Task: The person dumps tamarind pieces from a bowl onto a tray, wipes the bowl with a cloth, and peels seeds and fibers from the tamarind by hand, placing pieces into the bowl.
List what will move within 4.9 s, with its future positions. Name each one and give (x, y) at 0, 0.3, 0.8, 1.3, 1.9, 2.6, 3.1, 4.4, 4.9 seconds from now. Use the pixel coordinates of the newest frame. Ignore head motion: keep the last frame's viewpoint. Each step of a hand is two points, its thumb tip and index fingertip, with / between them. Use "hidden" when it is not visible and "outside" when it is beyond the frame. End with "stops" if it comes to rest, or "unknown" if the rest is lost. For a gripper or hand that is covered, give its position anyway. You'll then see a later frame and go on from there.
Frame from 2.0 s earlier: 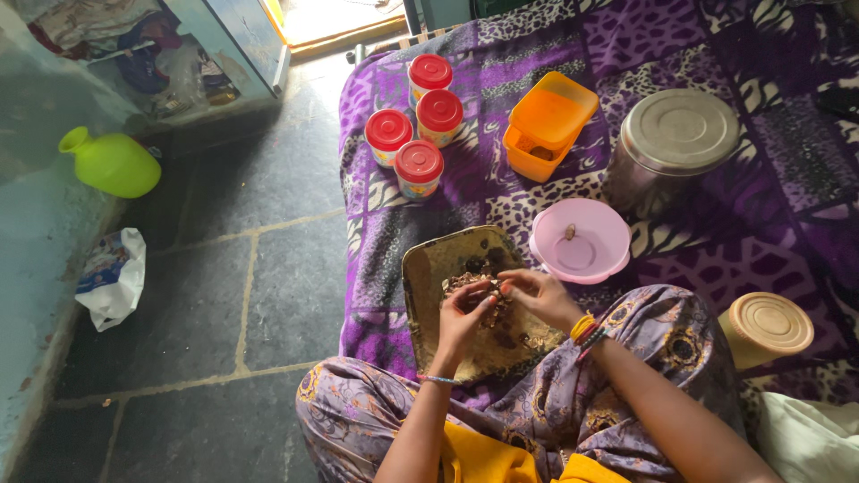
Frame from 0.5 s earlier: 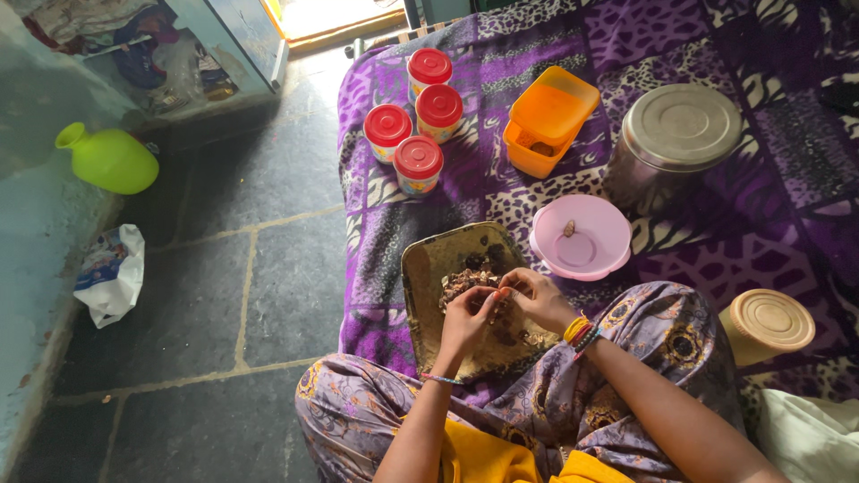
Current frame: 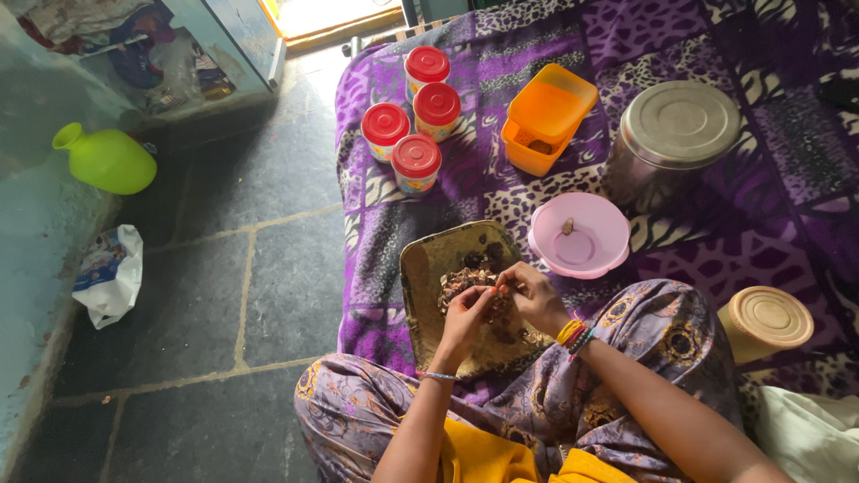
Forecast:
brown tamarind piece: (499, 284) (509, 269) (570, 230) stops
left hand: (491, 292)/(497, 292) (489, 289)/(496, 282) (482, 289)/(480, 276) (484, 309)/(483, 277) (487, 305)/(481, 278) (495, 293)/(493, 282) (485, 293)/(485, 283) (484, 292)/(484, 290) (493, 294)/(497, 293)
right hand: (508, 288)/(502, 285) (528, 277)/(514, 266) (571, 233)/(574, 221) (499, 325)/(499, 278) (504, 293)/(505, 282) (500, 285)/(495, 277) (497, 296)/(493, 267) (497, 294)/(488, 283) (502, 286)/(492, 278)

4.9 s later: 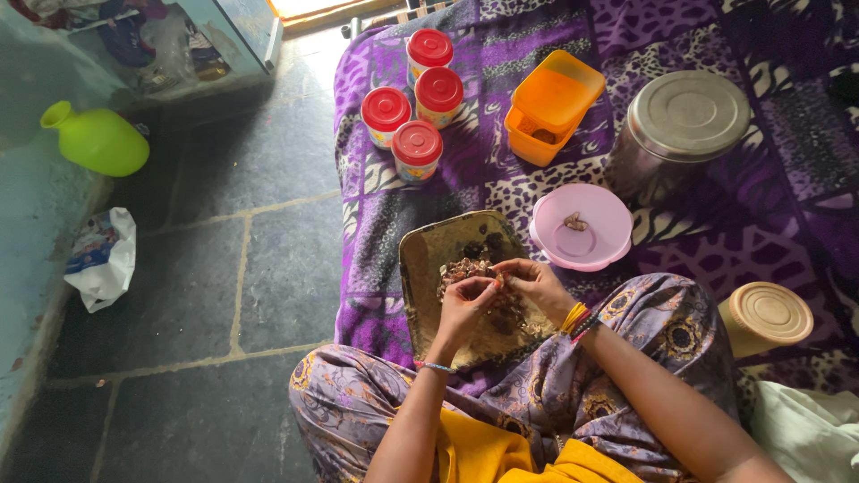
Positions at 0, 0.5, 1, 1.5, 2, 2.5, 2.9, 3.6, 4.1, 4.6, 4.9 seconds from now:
brown tamarind piece: (497, 276) (503, 274) (502, 274) (498, 275) (502, 274) (583, 224) (575, 225) hidden hidden hidden hidden
left hand: (495, 286)/(500, 285) (481, 275)/(485, 277) (486, 276)/(490, 276) (495, 283)/(496, 281) (494, 281)/(492, 279) (491, 279)/(489, 277) (490, 279)/(489, 277) (485, 286)/(490, 275) (486, 286)/(490, 276) (494, 285)/(493, 275) (496, 287)/(493, 276)
right hand: (505, 277)/(495, 269) (514, 268)/(507, 267) (512, 266)/(503, 271) (506, 274)/(498, 276) (512, 270)/(506, 270) (574, 224)/(580, 212) (576, 225)/(585, 217) (511, 310)/(507, 279) (515, 307)/(511, 285) (501, 291)/(498, 280) (502, 284)/(494, 273)

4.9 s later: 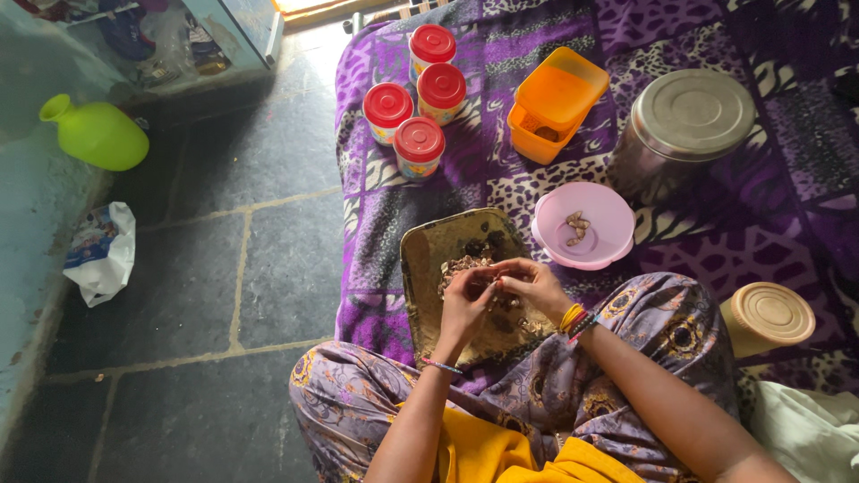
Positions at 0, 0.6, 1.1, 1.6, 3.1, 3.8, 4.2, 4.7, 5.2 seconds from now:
brown tamarind piece: (495, 278) (494, 272) (524, 250) (572, 224) hidden hidden hidden hidden hidden
left hand: (498, 284)/(494, 273) (487, 277)/(486, 269) (481, 276)/(483, 265) (482, 275)/(483, 265) (493, 282)/(492, 269) (495, 283)/(496, 269) (496, 284)/(499, 274) (494, 283)/(490, 276) (490, 280)/(492, 269)
right hand: (503, 281)/(495, 270) (506, 275)/(499, 269) (532, 255)/(522, 241) (570, 226)/(571, 217) (500, 281)/(490, 264) (502, 283)/(495, 258) (504, 281)/(495, 260) (503, 281)/(500, 277) (506, 278)/(504, 276)

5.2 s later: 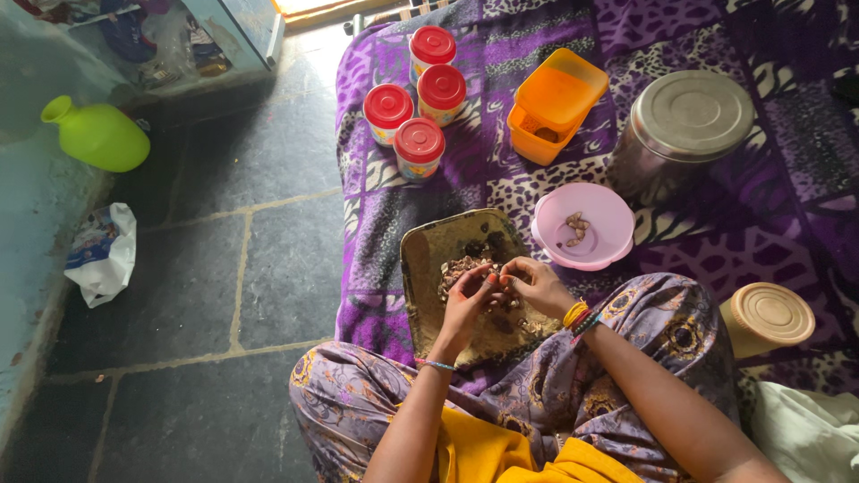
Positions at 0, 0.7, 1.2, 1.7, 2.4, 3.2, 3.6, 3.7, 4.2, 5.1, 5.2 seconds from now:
brown tamarind piece: (498, 276) (519, 264) (583, 222) hidden hidden hidden hidden hidden hidden hidden hidden
right hand: (506, 278)/(504, 277) (519, 266)/(517, 263) (585, 223)/(584, 216) (561, 241)/(552, 232) (500, 285)/(497, 275) (502, 282)/(496, 274) (503, 277)/(496, 273) (503, 278)/(496, 269) (501, 284)/(498, 278) (498, 284)/(495, 287) (500, 284)/(496, 287)

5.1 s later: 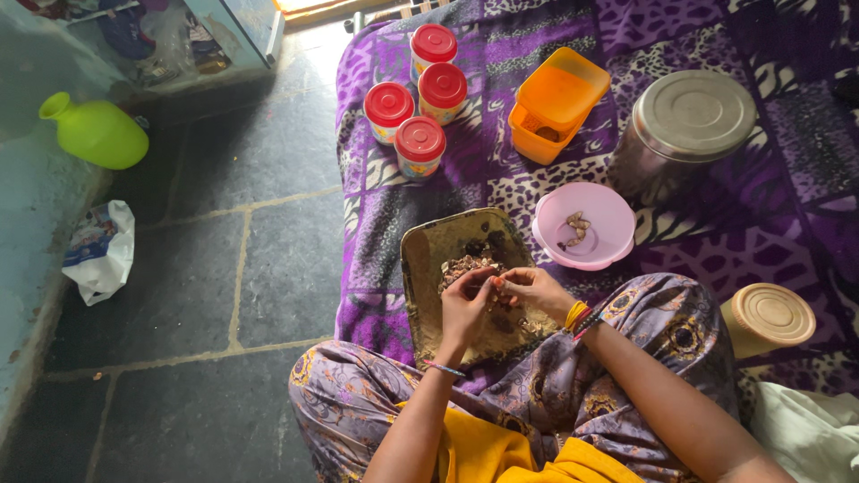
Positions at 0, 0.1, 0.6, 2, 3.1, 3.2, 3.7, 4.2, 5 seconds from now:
right hand: (499, 283)/(496, 286) (500, 284)/(496, 286) (508, 275)/(503, 276) (501, 284)/(503, 282) (501, 283)/(499, 279) (502, 282)/(501, 278) (504, 282)/(501, 279) (507, 279)/(501, 279) (509, 274)/(508, 270)

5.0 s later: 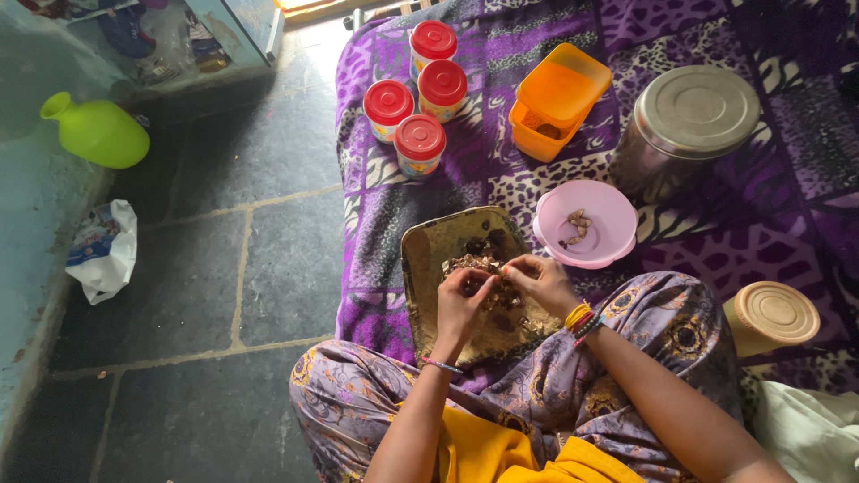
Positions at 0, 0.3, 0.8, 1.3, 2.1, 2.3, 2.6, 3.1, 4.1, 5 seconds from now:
right hand: (508, 271)/(507, 266) (549, 233)/(551, 230) (538, 247)/(529, 238) (496, 294)/(493, 276) (501, 275)/(494, 267) (501, 274)/(496, 267) (505, 272)/(499, 267) (504, 277)/(495, 275) (499, 280)/(498, 279) (500, 280)/(496, 268)

